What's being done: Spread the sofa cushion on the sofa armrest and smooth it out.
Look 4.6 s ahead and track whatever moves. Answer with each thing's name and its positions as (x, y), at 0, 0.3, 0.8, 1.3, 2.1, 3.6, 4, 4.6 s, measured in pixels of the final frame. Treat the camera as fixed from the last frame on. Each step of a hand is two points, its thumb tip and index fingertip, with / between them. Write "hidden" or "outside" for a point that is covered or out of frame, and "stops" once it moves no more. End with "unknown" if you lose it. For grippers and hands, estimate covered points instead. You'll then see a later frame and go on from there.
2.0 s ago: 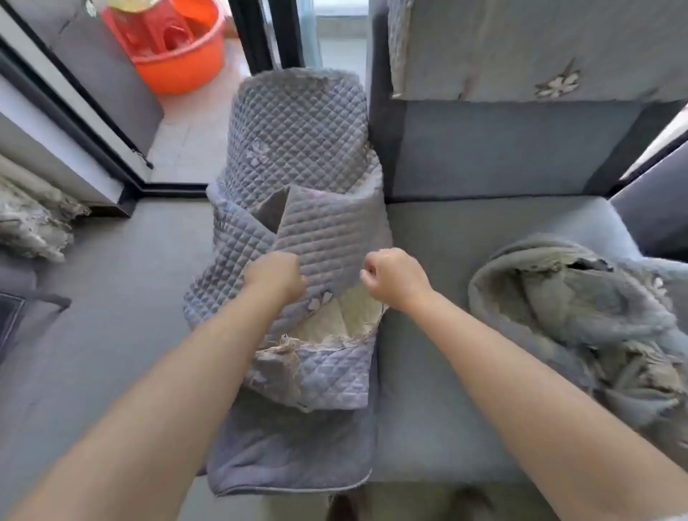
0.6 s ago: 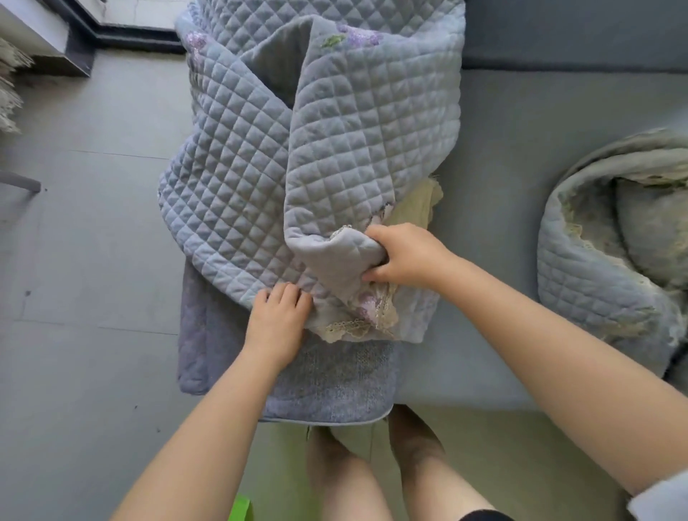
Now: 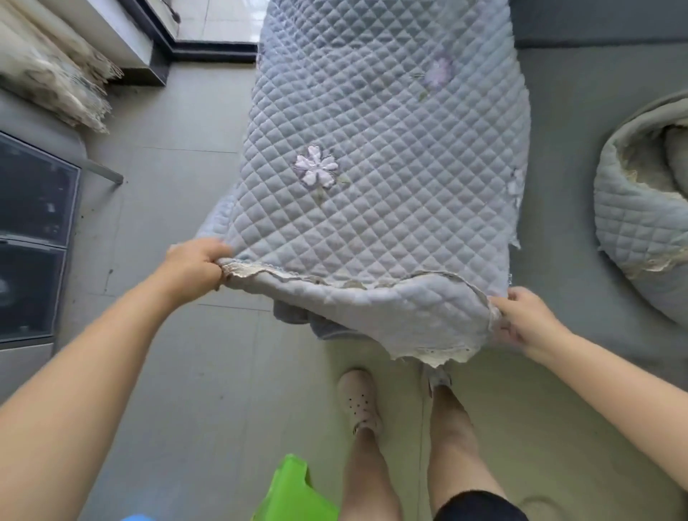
grey quilted floral armrest cover: (382, 156) (376, 174) (389, 152) (426, 122) (392, 142) (397, 133) (368, 158) (370, 194)
left hand: (217, 275)/(227, 281) (270, 306)/(256, 309) (291, 266)/(292, 244) (368, 273)/(361, 274) (304, 263)/(328, 267) (325, 273)/(338, 251) (244, 284)/(254, 277) (295, 318)/(290, 320)
right hand: (482, 296)/(484, 300) (425, 283)/(419, 281) (477, 216)/(422, 221) (536, 295)/(538, 304) (428, 245)/(443, 267) (447, 233)/(440, 231) (376, 305)/(382, 304) (402, 362)/(406, 363)

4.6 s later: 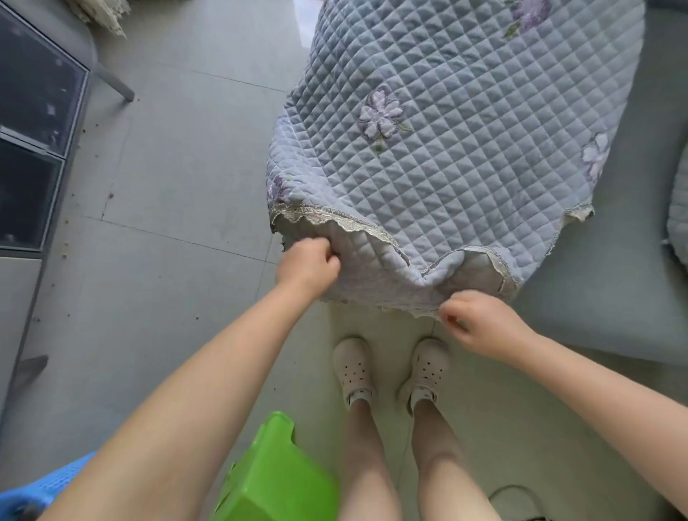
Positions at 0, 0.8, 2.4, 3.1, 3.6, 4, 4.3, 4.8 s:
grey quilted floral armrest cover: (451, 118) (454, 126) (422, 192) (450, 160) (446, 158) (438, 154) (420, 158) (428, 166)
left hand: (333, 255)/(325, 258) (315, 274)/(314, 238) (367, 309)/(369, 313) (320, 238)/(307, 259) (314, 235)/(299, 261) (290, 222)/(287, 239) (285, 230)/(289, 250) (305, 244)/(291, 239)
right hand: (446, 322)/(448, 324) (489, 316)/(499, 269) (500, 316)/(490, 308) (535, 247)/(514, 264) (539, 254)/(532, 267) (415, 195)/(426, 185) (367, 228)/(390, 199) (362, 295)/(388, 267)

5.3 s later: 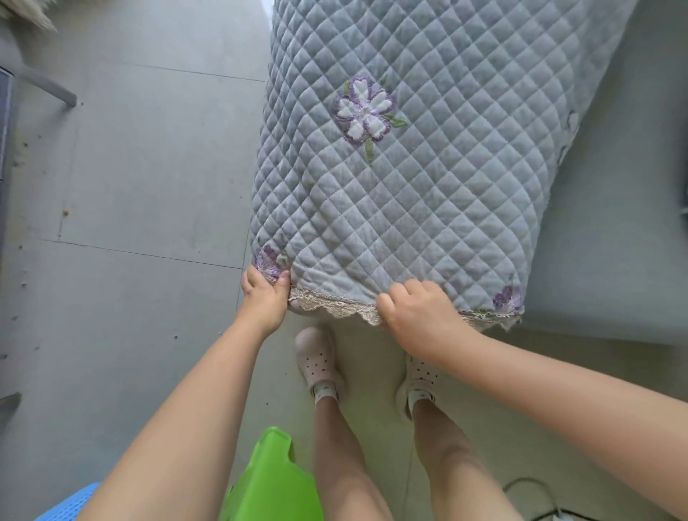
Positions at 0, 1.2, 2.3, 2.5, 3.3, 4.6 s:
grey quilted floral armrest cover: (425, 129) (437, 140) (450, 42) (443, 41) (472, 60) (428, 148)
left hand: (281, 272)/(251, 269) (448, 239)/(405, 185) (508, 94)/(473, 52) (504, 101)/(462, 75) (451, 236)/(447, 238) (416, 292)/(434, 277)
right hand: (404, 336)/(401, 326) (523, 250)/(512, 269) (540, 159)/(520, 180) (536, 161)/(521, 181) (539, 267)/(518, 249) (515, 241)/(505, 231)

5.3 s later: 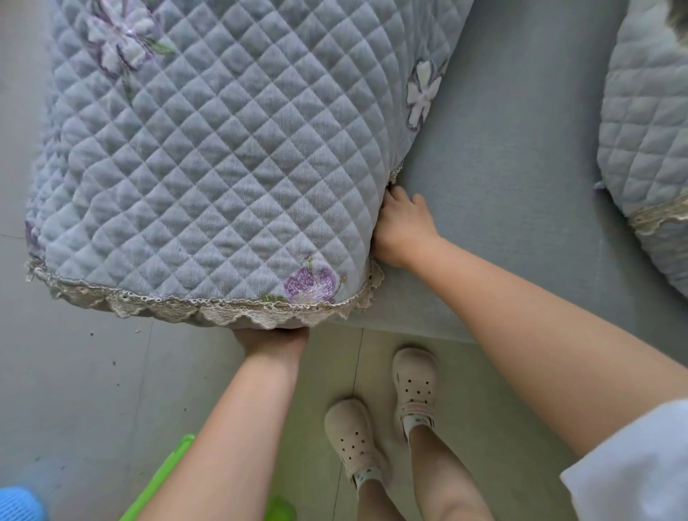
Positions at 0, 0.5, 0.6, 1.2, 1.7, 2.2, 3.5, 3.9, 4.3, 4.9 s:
grey quilted floral armrest cover: (237, 107) (236, 95) (235, 100) (236, 110) outside outside outside outside outside outside
left hand: (240, 285)/(263, 257) (236, 282)/(259, 253) (241, 280)/(264, 253) (235, 283)/(261, 255) (131, 265)/(100, 251) outside outside outside outside outside
right hand: (362, 224)/(360, 200) (378, 271)/(390, 273) (382, 267)/(394, 267) (376, 250)/(385, 245) (416, 207)/(406, 210) (438, 77)/(427, 96) (521, 17)/(519, 33) (439, 67)/(436, 52) (443, 37)/(420, 46) (421, 56)/(415, 52)

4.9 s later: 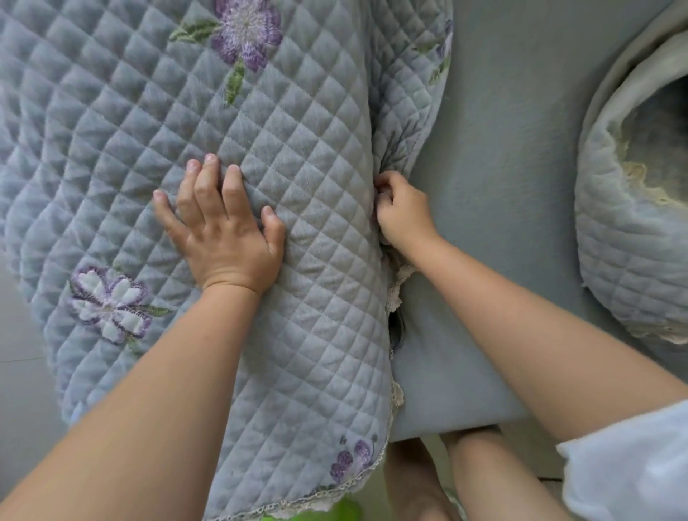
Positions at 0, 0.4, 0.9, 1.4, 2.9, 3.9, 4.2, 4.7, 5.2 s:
grey quilted floral armrest cover: (220, 172) (217, 164) (215, 164) (211, 167) (206, 156) (204, 151) (199, 89) (184, 22) (181, 12)
left hand: (263, 206)/(224, 172) (266, 204)/(229, 168) (263, 204)/(228, 167) (264, 206)/(228, 170) (265, 208)/(228, 170) (260, 175)/(238, 154) outside outside outside
right hand: (385, 191)/(376, 175) (357, 203)/(362, 162) (379, 212)/(372, 196) (366, 200)/(355, 228) (371, 158)/(365, 172) (384, 97)/(389, 124) (381, 73)/(399, 74) (350, 47)/(347, 71) (357, 12)/(355, 28)

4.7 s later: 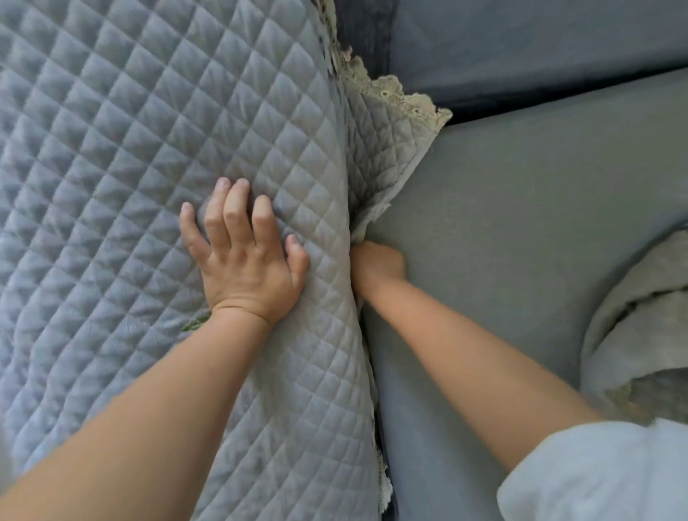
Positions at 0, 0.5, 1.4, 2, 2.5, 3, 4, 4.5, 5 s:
grey quilted floral armrest cover: (193, 279) (190, 281) (186, 280) (186, 273) (186, 271) (179, 261) (181, 235) (196, 254) (205, 256)
right hand: (351, 251)/(349, 262) (357, 231)/(356, 234) (347, 198)/(343, 203) (345, 170)/(340, 180) (342, 140)/(348, 141) (334, 217)/(324, 182) (324, 182)/(322, 169) unknown

